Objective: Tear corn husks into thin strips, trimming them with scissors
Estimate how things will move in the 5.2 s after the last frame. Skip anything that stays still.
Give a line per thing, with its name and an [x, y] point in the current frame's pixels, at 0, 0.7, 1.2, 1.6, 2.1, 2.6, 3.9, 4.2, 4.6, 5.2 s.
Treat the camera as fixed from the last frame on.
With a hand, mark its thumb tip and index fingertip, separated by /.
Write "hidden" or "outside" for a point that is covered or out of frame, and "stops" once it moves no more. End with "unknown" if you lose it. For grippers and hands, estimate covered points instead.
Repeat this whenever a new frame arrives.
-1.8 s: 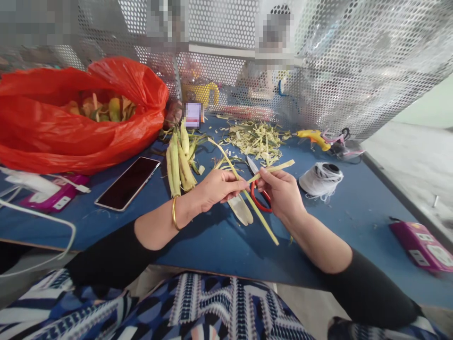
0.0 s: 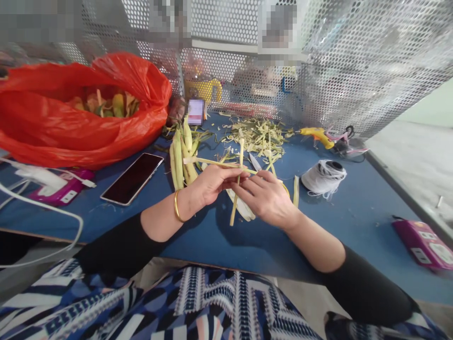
woven corn husk strips: [241, 169] [251, 174] [250, 180] [248, 184] [250, 196] [244, 175] [245, 176] [237, 171] [248, 175] [242, 172]
left hand: [246, 171]/[247, 172] [254, 180]/[254, 173] [255, 178]/[253, 181] [253, 183]/[251, 189] [258, 195]/[253, 207] [243, 179]/[245, 179] [249, 178]/[247, 175] [242, 172]/[238, 173] [250, 179]/[249, 179] [247, 172]/[242, 174]
right hand: [242, 189]/[236, 190] [259, 166]/[260, 173] [254, 170]/[259, 178] [254, 168]/[264, 186] [251, 177]/[254, 184] [250, 179]/[252, 188] [248, 175]/[252, 185] [248, 184]/[238, 179] [253, 175]/[252, 181] [254, 175]/[252, 178]

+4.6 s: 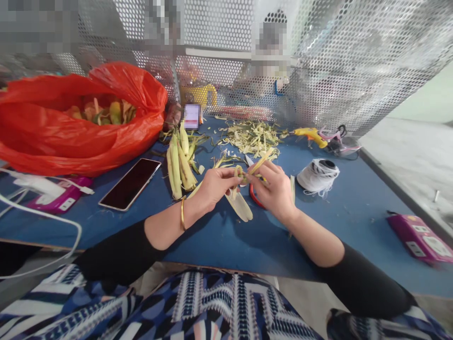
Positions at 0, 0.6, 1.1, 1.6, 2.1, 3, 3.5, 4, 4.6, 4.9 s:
woven corn husk strips: [243, 177] [238, 174] [236, 171] [240, 175] [242, 175] [253, 193] [249, 186] [241, 178] [238, 174] [234, 174]
left hand: [246, 180]/[245, 180] [242, 173]/[238, 175] [240, 171]/[239, 173] [241, 178]/[235, 175] [242, 181]/[237, 178] [252, 203]/[247, 210] [253, 195]/[243, 205] [248, 180]/[242, 185] [248, 177]/[239, 180] [245, 171]/[238, 176]
right hand: [249, 176]/[248, 182] [249, 176]/[248, 179] [245, 171]/[245, 182] [248, 180]/[255, 190] [248, 181]/[253, 191] [258, 160]/[263, 174] [260, 158]/[262, 168] [253, 173]/[252, 180] [229, 195]/[231, 199] [221, 213]/[227, 218]

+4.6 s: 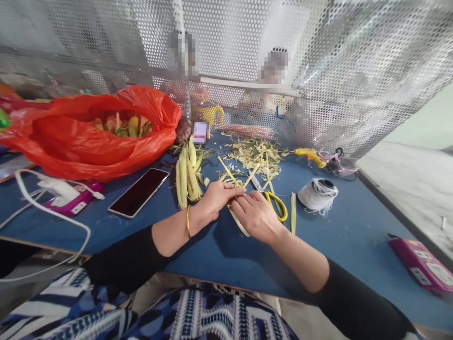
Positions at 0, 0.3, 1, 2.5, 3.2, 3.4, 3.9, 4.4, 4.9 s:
woven corn husk strips: [242, 188] [238, 188] [238, 185] [249, 181] [243, 165] [241, 167] [247, 177] [250, 177] [245, 171]
left hand: [251, 191]/[242, 194] [248, 186]/[242, 190] [247, 182]/[241, 191] [262, 181]/[250, 191] [250, 168]/[246, 169] [247, 169]/[244, 169] [256, 173]/[254, 181] [258, 177]/[254, 184] [253, 172]/[246, 176]
right hand: [233, 207]/[234, 212] [225, 225]/[230, 231] [249, 192]/[251, 201] [251, 163]/[252, 169] [234, 186]/[236, 196] [231, 188]/[233, 200] [249, 162]/[256, 175] [253, 156]/[260, 169] [252, 181]/[258, 190]

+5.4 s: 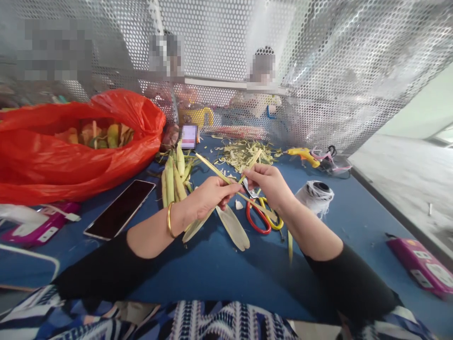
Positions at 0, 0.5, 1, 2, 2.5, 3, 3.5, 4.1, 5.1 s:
woven corn husk strips: [238, 186] [236, 194] [237, 184] [234, 168] [232, 173] [233, 174] [235, 175] [231, 171] [228, 181]
left hand: [244, 187]/[242, 194] [251, 199]/[247, 210] [246, 184]/[244, 191] [230, 174]/[239, 164] [240, 173]/[236, 176] [238, 171]/[237, 175] stops
right hand: [240, 170]/[250, 181] [233, 185]/[235, 186] [250, 166]/[247, 173] [252, 172]/[251, 181] [243, 182]/[245, 194] [235, 177]/[232, 179] [235, 176]/[238, 185] [248, 170]/[248, 170] [237, 182]/[237, 191]

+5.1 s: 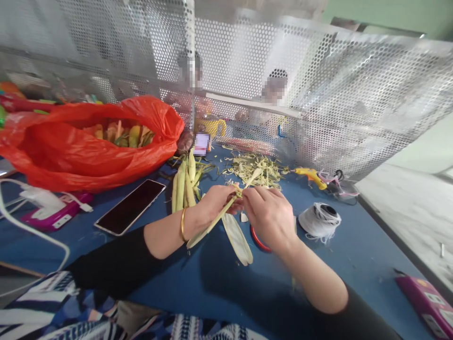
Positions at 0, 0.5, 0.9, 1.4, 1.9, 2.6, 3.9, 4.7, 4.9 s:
woven corn husk strips: [239, 193] [242, 188] [239, 192] [241, 190] [238, 189] [243, 191] [242, 195] [253, 213] [251, 218]
right hand: [248, 195]/[246, 204] [248, 194]/[244, 200] [240, 198]/[234, 203] [247, 193]/[251, 204] [249, 194]/[235, 196] [252, 191]/[252, 192] [248, 193]/[251, 196] [256, 183]/[257, 190] [254, 182]/[255, 189]

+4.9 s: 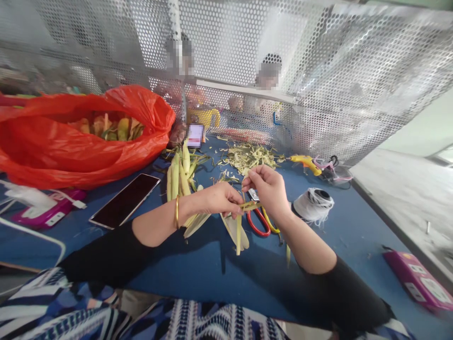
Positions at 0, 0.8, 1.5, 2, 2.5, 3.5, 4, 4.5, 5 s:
woven corn husk strips: [246, 205] [241, 187] [235, 178] [232, 177] [233, 175] [241, 187] [233, 180] [237, 180] [239, 189]
left hand: [243, 214]/[235, 219] [246, 188]/[241, 195] [247, 184]/[237, 185] [240, 172]/[232, 179] [241, 173]/[234, 179] [246, 187]/[241, 196] [245, 178]/[232, 188] [246, 175]/[237, 189] [245, 190]/[242, 199]
right hand: [248, 170]/[249, 177] [248, 178]/[247, 180] [231, 192]/[230, 197] [219, 211]/[219, 215] [239, 183]/[243, 195] [245, 168]/[250, 182] [238, 188]/[245, 197] [240, 174]/[245, 190] [251, 169]/[252, 171]

